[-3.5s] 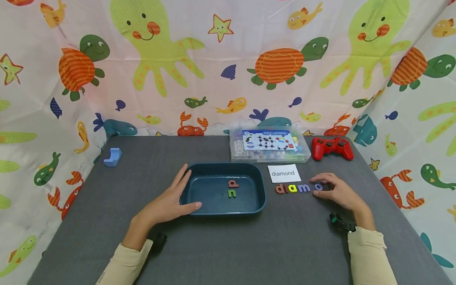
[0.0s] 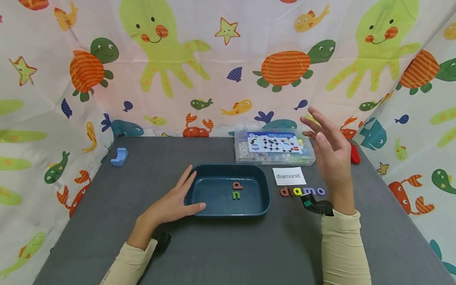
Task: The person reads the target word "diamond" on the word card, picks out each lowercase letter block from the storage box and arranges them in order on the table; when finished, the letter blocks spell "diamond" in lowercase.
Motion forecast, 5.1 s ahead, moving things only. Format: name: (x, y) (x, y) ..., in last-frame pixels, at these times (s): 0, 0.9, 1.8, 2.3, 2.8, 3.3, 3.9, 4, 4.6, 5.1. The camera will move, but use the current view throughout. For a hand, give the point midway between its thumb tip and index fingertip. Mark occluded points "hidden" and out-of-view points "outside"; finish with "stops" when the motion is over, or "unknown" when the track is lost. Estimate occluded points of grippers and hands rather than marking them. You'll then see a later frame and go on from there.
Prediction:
right hand: (315, 125) (243, 139) (229, 178) (234, 189) (233, 196) (237, 197) (233, 196) (235, 196) (239, 195) (227, 194)

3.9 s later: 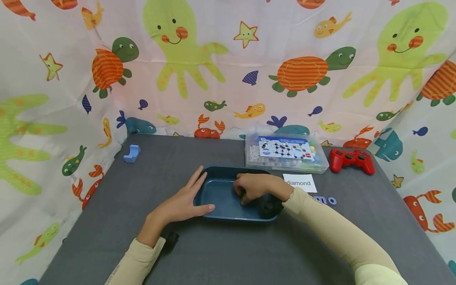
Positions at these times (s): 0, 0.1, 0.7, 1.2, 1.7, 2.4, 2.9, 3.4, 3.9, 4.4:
green letter n: (243, 197) (243, 198) hidden hidden hidden (233, 182) (239, 192) (239, 191) (237, 191) (236, 185)
right hand: (242, 199) (244, 200) (248, 199) (236, 197) (236, 196) (228, 186) (246, 181) (237, 193) (235, 195) (235, 186)

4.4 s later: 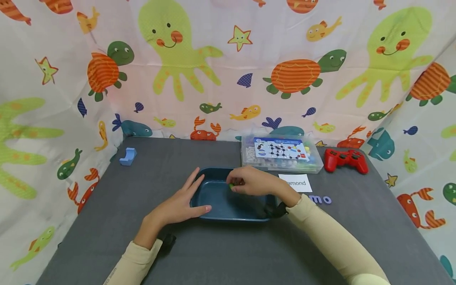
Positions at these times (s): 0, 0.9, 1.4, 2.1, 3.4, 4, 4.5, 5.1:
green letter n: (232, 186) (271, 172) (289, 172) (321, 176) (339, 200) stops
right hand: (232, 187) (269, 173) (286, 173) (318, 177) (337, 198) stops

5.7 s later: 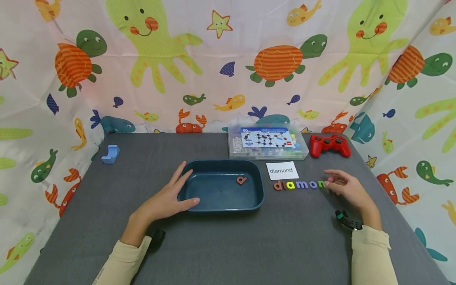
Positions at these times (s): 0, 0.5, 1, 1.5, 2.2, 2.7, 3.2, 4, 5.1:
reddish-brown letter d: (241, 180) (241, 180) (241, 180) (241, 180) (241, 180) (241, 180) (241, 180) (241, 180) (223, 186)
right hand: (325, 176) (352, 148) (365, 129) (337, 114) (256, 127) (231, 144) (224, 163) (228, 178) (224, 188)

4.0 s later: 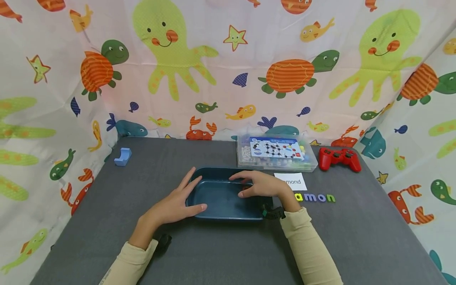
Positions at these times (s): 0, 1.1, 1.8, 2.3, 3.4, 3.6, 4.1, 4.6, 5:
reddish-brown letter d: (247, 188) (231, 194) (230, 195) (229, 195) (229, 185) (230, 183) (248, 180) (260, 178) (271, 171)
right hand: (236, 186) (231, 195) (231, 197) (231, 197) (231, 182) (230, 179) (244, 172) (261, 170) (272, 171)

